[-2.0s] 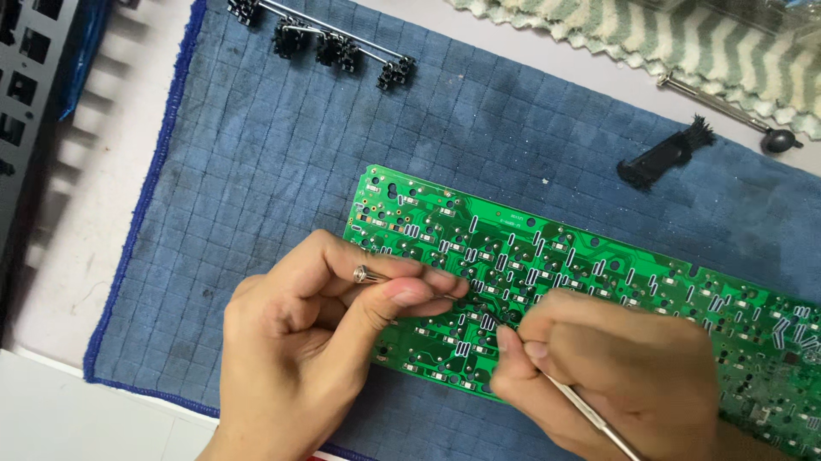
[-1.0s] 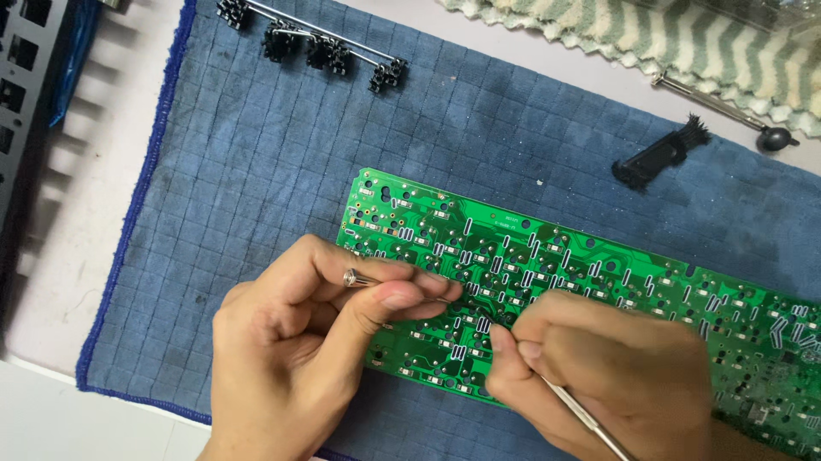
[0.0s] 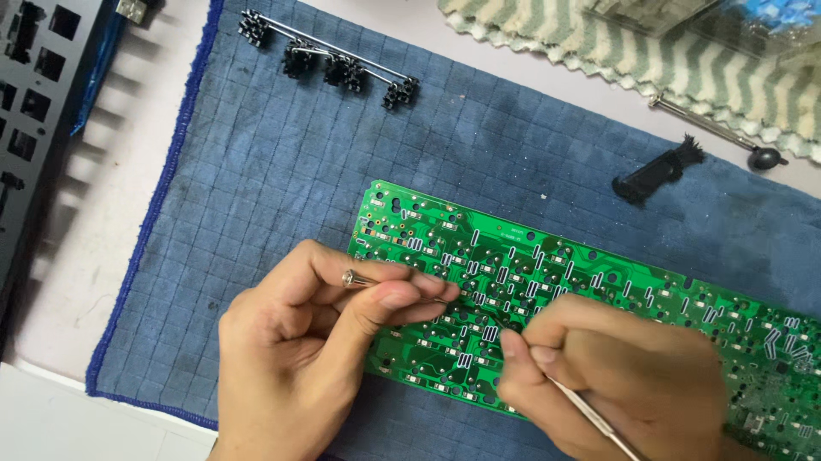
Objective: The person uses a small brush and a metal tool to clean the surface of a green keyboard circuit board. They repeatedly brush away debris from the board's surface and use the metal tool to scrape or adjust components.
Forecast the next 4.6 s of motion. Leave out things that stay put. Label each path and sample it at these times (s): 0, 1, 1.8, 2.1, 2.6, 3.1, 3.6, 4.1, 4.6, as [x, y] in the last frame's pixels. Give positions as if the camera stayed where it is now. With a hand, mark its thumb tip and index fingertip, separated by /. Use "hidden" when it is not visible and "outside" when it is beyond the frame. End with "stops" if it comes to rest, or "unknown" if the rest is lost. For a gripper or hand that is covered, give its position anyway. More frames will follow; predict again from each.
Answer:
small black brush: [657, 172] [657, 172] [657, 172] [679, 172] [727, 192] [677, 203] [637, 211] [604, 218] [610, 182]
short silver precision screwdriver: [396, 289] [400, 289] [384, 285] [337, 277] [375, 317] [381, 319] [387, 314] [406, 303] [414, 318]
long silver precision screwdriver: [564, 391] [556, 391] [665, 357] outside outside [645, 388] [683, 358] [698, 296] outside
left hand: [402, 286]/[404, 288] [409, 287]/[409, 285] [387, 274]/[394, 275] [320, 256]/[345, 257] [354, 298]/[373, 300] [360, 289]/[359, 305] [383, 302]/[381, 306] [404, 301]/[392, 293] [426, 325]/[411, 313]
right hand: [521, 332]/[561, 371] [500, 333]/[560, 372] [578, 306]/[637, 325] [721, 173]/[722, 138] [712, 212]/outside [594, 328]/[623, 393] [695, 333]/[684, 410] [615, 249]/[669, 286] outside/[779, 249]

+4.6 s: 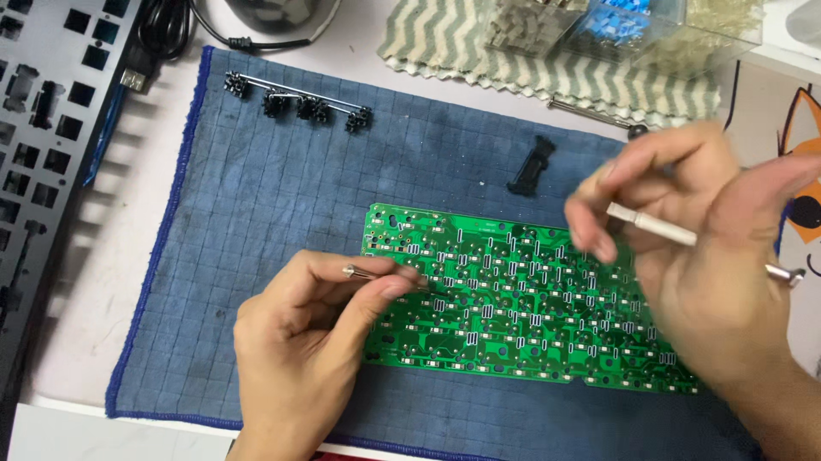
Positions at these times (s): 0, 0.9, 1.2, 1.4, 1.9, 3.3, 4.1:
long silver precision screwdriver: [673, 232] [532, 346] [511, 345] [510, 344] [514, 344] [515, 349] [515, 352]
right hand: [797, 170]/[625, 180] [474, 316]/[515, 344] [457, 323]/[520, 340] [458, 314]/[524, 339] [458, 309]/[519, 334] [460, 308]/[528, 339] [463, 314]/[523, 339]

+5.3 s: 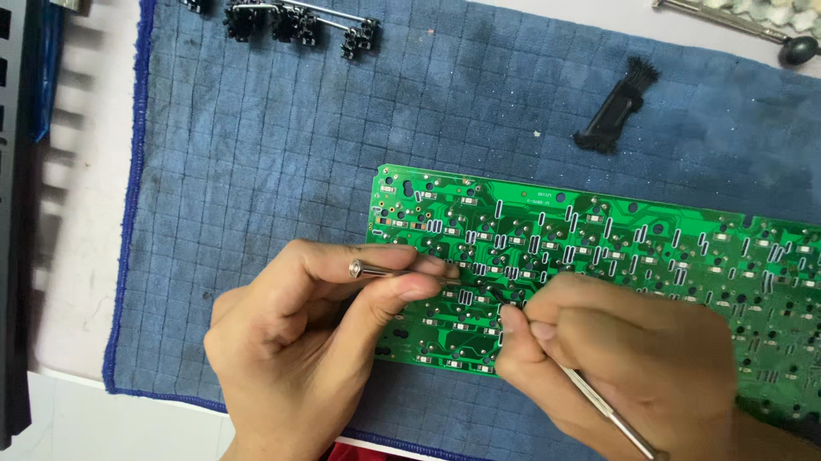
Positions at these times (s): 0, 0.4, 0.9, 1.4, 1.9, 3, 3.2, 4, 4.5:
short silver precision screwdriver: [405, 274] [408, 275] [407, 274] [417, 271] [423, 278] [430, 289] [419, 287] [402, 268] [401, 266]
long silver precision screwdriver: [575, 378] [576, 379] [579, 374] [657, 338] [629, 313] [643, 335] [623, 322] [577, 369] [573, 358]
left hand: [419, 278]/[399, 271] [419, 279]/[400, 277] [421, 282]/[403, 276] [429, 285]/[417, 271] [434, 287]/[418, 280] [430, 295]/[422, 276] [424, 295]/[415, 279] [410, 276]/[399, 264] [414, 276]/[403, 255]
right hand: [506, 311]/[590, 364] [505, 311]/[597, 369] [504, 320]/[592, 364] [563, 289]/[664, 341] [545, 275]/[605, 317] [554, 303]/[640, 346] [536, 291]/[619, 331] [503, 312]/[601, 376] [504, 308]/[581, 360]

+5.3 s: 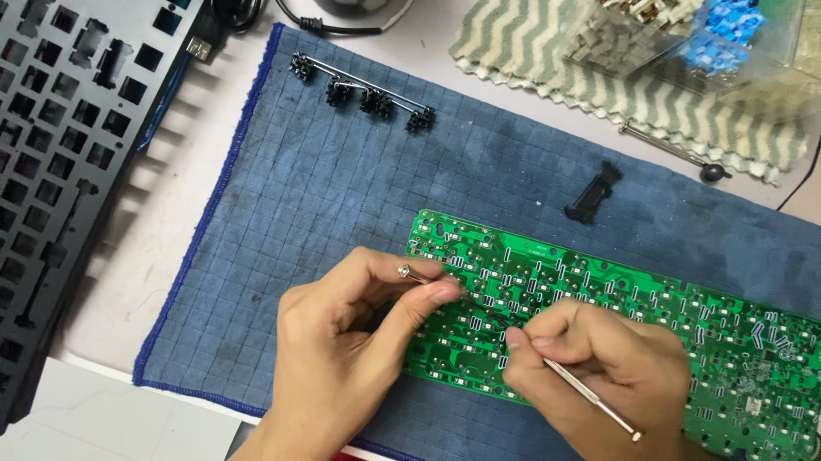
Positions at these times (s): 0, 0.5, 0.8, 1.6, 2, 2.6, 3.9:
long silver precision screwdriver: [566, 374] [549, 377] stops

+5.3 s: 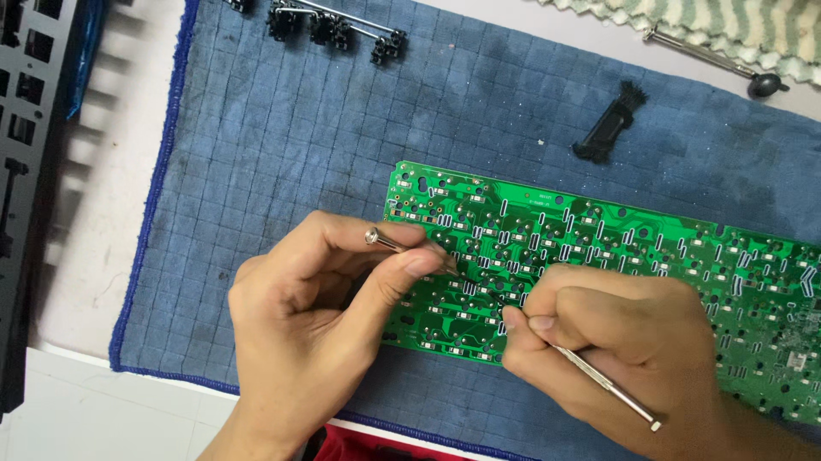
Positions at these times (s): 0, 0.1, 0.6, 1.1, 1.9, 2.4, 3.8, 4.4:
small black brush: [609, 123] [609, 123] [609, 123] [609, 123] [609, 123] [609, 123] [512, 329] hidden
long silver precision screwdriver: [575, 360] [572, 359] [575, 356] [576, 357] [565, 349] [676, 311] [612, 386] [638, 252]
left hand: [429, 262]/[409, 252] [431, 261]/[413, 247] [426, 259]/[405, 252] [427, 260]/[409, 247] [433, 263]/[413, 246] [422, 252]/[410, 237] [406, 255]/[407, 228] [408, 252]/[412, 226]
right hand: [504, 319]/[592, 344] [503, 317]/[588, 343] [505, 313]/[589, 341] [510, 312]/[598, 343] [498, 316]/[587, 337] [574, 268]/[647, 288] [501, 367]/[615, 392] [559, 233]/[593, 177]

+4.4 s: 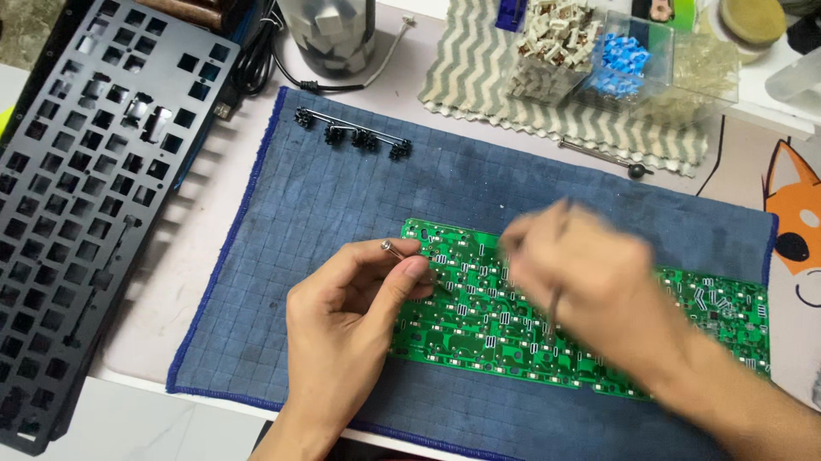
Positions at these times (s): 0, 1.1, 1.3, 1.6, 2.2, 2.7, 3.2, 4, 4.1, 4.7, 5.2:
long silver precision screwdriver: [559, 262] [541, 329] [523, 336] [512, 344] [501, 339] [499, 336] [504, 340] [503, 345] stops
left hand: [419, 266]/[420, 252] [423, 271]/[420, 257] [422, 270]/[417, 258] [420, 267]/[417, 256] [419, 268]/[414, 261] [421, 270]/[415, 262] [416, 268]/[410, 264] stops
right hand: [513, 257]/[527, 218] [494, 321]/[531, 322] [478, 320]/[523, 337] [471, 319]/[517, 342] [462, 314]/[520, 339] [463, 309]/[517, 340] [464, 314]/[514, 341] [462, 323]/[514, 341] [459, 323]/[510, 338] stops

